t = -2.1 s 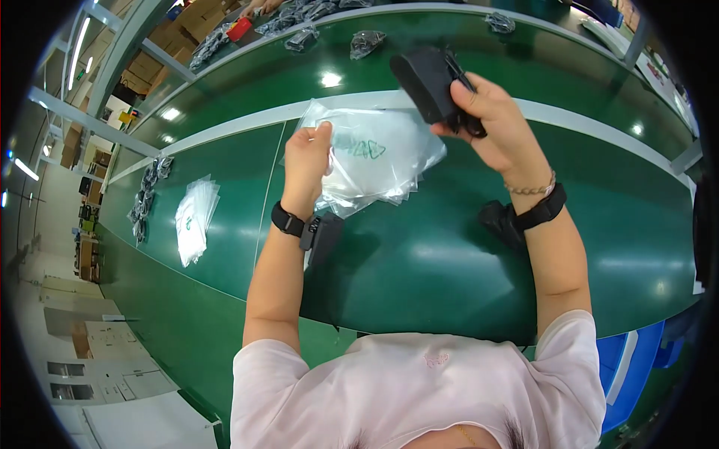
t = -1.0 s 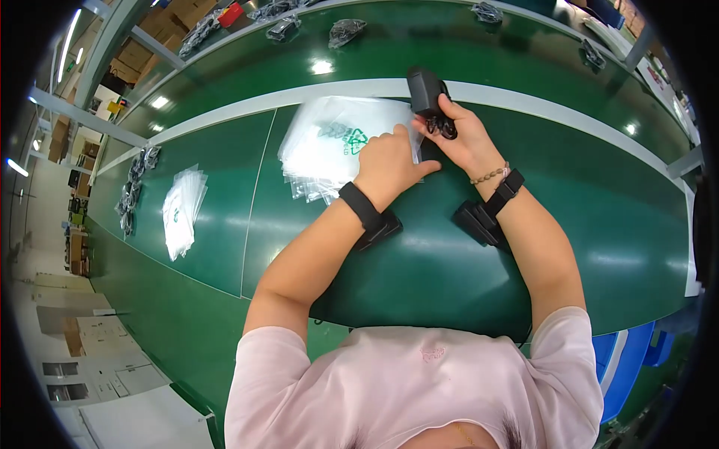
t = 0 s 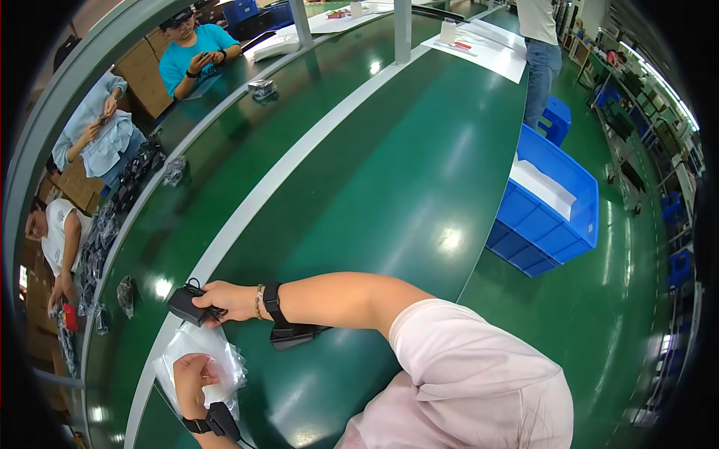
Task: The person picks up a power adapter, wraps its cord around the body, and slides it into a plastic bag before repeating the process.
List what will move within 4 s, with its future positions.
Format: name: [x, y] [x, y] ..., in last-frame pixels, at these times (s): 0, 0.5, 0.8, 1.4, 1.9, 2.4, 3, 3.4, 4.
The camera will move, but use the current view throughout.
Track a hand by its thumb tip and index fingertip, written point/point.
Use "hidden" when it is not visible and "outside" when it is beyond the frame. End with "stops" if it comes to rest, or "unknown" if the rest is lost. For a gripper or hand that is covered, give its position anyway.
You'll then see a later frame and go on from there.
black power adapter with cord: [191, 304] [171, 321] [172, 331] [213, 349] [221, 361] [200, 335] [201, 338] [186, 327] [202, 349]
clear plastic bag: [200, 357] [181, 368] [172, 377] [155, 335] [160, 345] [158, 343] [164, 345] [145, 342] [175, 356]
left hand: [201, 355]/[207, 360] [218, 339]/[209, 349] [202, 339]/[198, 347] [179, 346]/[186, 346] [180, 347]/[180, 340] [198, 366]/[181, 348] [196, 365]/[176, 349] [191, 364]/[172, 350] [206, 368]/[206, 366]
right hand: [192, 299]/[192, 304] [171, 312]/[171, 319] [172, 322]/[173, 325] [226, 343]/[193, 334] [223, 352]/[186, 335] [196, 335]/[178, 314] [187, 329]/[184, 311] [186, 332]/[168, 299] [207, 366]/[196, 357]

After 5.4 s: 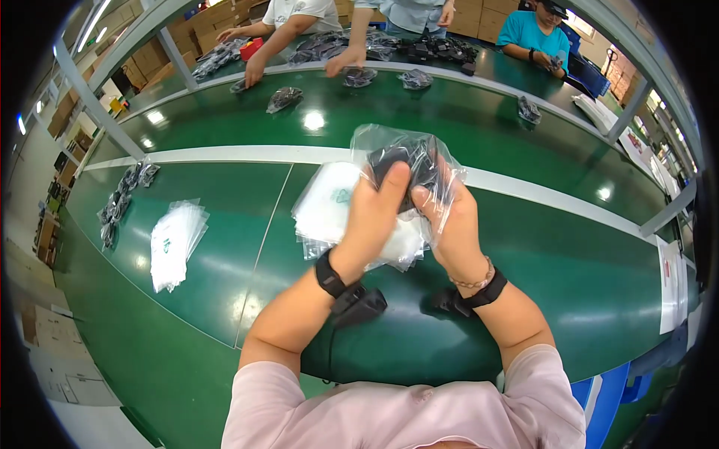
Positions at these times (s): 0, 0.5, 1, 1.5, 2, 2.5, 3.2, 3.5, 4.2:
black power adapter with cord: [402, 171] [431, 178] [451, 181] [470, 186] [474, 206] [495, 218] [493, 140] [474, 111] [478, 105]
clear plastic bag: [404, 166] [442, 183] [463, 174] [496, 170] [491, 186] [495, 201] [492, 136] [474, 111] [478, 105]
left hand: [412, 173]/[410, 158] [414, 189]/[411, 169] [418, 181]/[414, 161] [435, 189]/[433, 167] [443, 185]/[438, 178] [430, 187]/[432, 194] [400, 164]/[402, 170] [462, 245]/[460, 240] [484, 309]/[484, 303]
right hand: [413, 192]/[421, 156] [414, 207]/[418, 177] [458, 174]/[454, 146] [470, 173]/[445, 162] [455, 188]/[450, 182] [469, 184]/[446, 183] [470, 138]/[462, 132] [466, 124]/[466, 108] [519, 83]/[511, 88]

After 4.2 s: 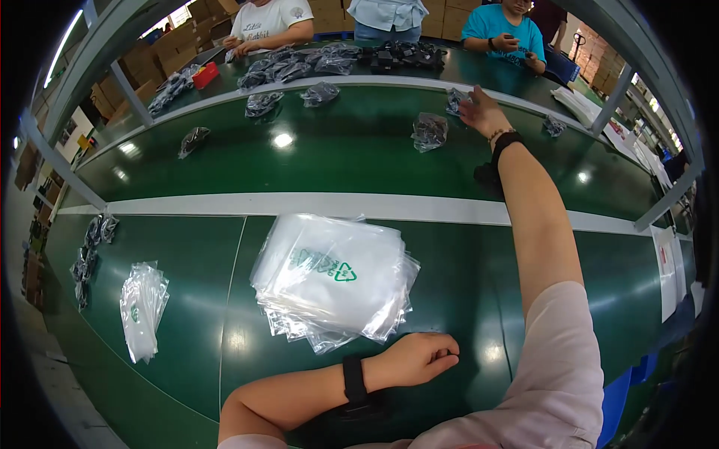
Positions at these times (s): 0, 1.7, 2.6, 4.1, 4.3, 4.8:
left hand: [454, 361]/[454, 353] [451, 346]/[451, 342] stops
right hand: [479, 86]/[470, 93] [499, 128]/[485, 125] [496, 124]/[483, 121] [507, 124]/[495, 125] [515, 116]/[517, 121] [556, 122]/[559, 114]

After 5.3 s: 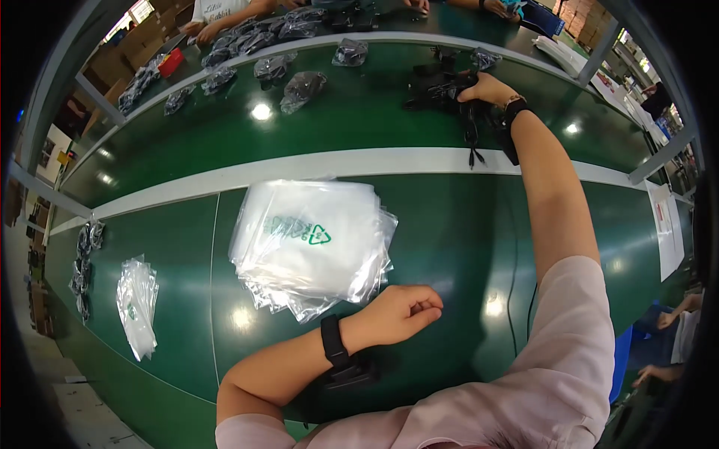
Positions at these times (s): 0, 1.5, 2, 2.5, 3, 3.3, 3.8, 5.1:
black power adapter with cord: hidden [569, 349] [563, 325] [660, 274] [336, 227] [307, 226] [395, 250] [395, 270]
bunch of black power adapters: [447, 92] [500, 290] [484, 296] stops
left hand: [436, 314]/[438, 309] [445, 318]/[440, 275] [443, 319]/[434, 273] [495, 308]/[493, 264] [326, 222]/[348, 150] [307, 207]/[275, 156] [413, 253]/[387, 201] [448, 280]/[397, 213]
right hand: [459, 95]/[460, 75] [511, 246]/[467, 236] [558, 326]/[562, 301] [663, 273]/[663, 268] [500, 289]/[434, 229] [489, 241]/[445, 204] [456, 226]/[421, 199] [483, 369]/[435, 192]

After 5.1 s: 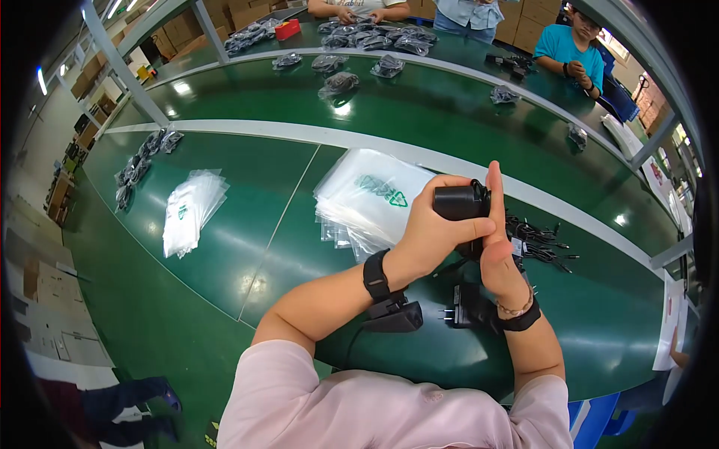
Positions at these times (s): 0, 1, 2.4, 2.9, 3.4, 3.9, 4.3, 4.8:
black power adapter with cord: [462, 204] [465, 213] [561, 190] [550, 194] [484, 199] [490, 210] [454, 238] [463, 213]
clear plastic bag: [371, 193] [371, 193] [390, 189] [400, 191] [405, 200] [402, 198] [403, 188] [448, 158]
left hand: [489, 224]/[467, 180] [496, 223]/[469, 190] [443, 222]/[432, 218] [425, 213]/[411, 215] [454, 245]/[433, 242] [454, 223]/[439, 228] [446, 192]/[440, 201] [464, 223]/[456, 221]
right hand: [508, 254]/[493, 170] [509, 230]/[493, 204] [572, 196]/[567, 179] [562, 198]/[557, 182] [501, 199]/[486, 201] [501, 212]/[494, 204] [454, 253]/[469, 214] [464, 222]/[455, 214]

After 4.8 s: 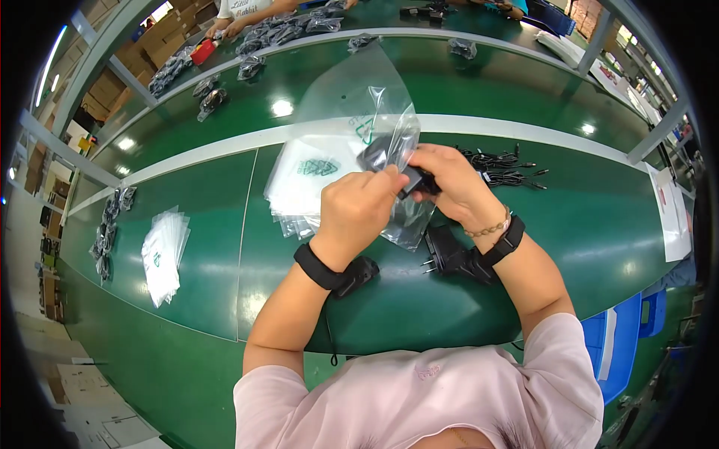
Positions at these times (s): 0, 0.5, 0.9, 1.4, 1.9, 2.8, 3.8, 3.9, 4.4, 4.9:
black power adapter with cord: [395, 164] [370, 169] [387, 127] [338, 129] [347, 170] [326, 171] [287, 174] [300, 175] [306, 178] [339, 171]
clear plastic bag: [359, 118] [326, 142] [368, 114] [292, 130] [332, 170] [324, 174] [284, 163] [296, 165] [308, 155] [340, 151]
left hand: [395, 173]/[387, 174] [397, 174]/[391, 175] [403, 177]/[392, 172] [424, 180]/[413, 170] [332, 162]/[338, 145] [347, 185]/[351, 165] [302, 171]/[300, 155] [308, 172]/[302, 156] [322, 179]/[319, 161] [321, 166]/[308, 146]
right hand: [398, 172]/[390, 168] [384, 183]/[382, 154] [396, 150]/[398, 109] [356, 139]/[348, 98] [352, 178]/[348, 150] [350, 185]/[353, 157] [365, 162]/[386, 91] [349, 170]/[368, 112] [344, 164]/[328, 155] [359, 165]/[349, 149]

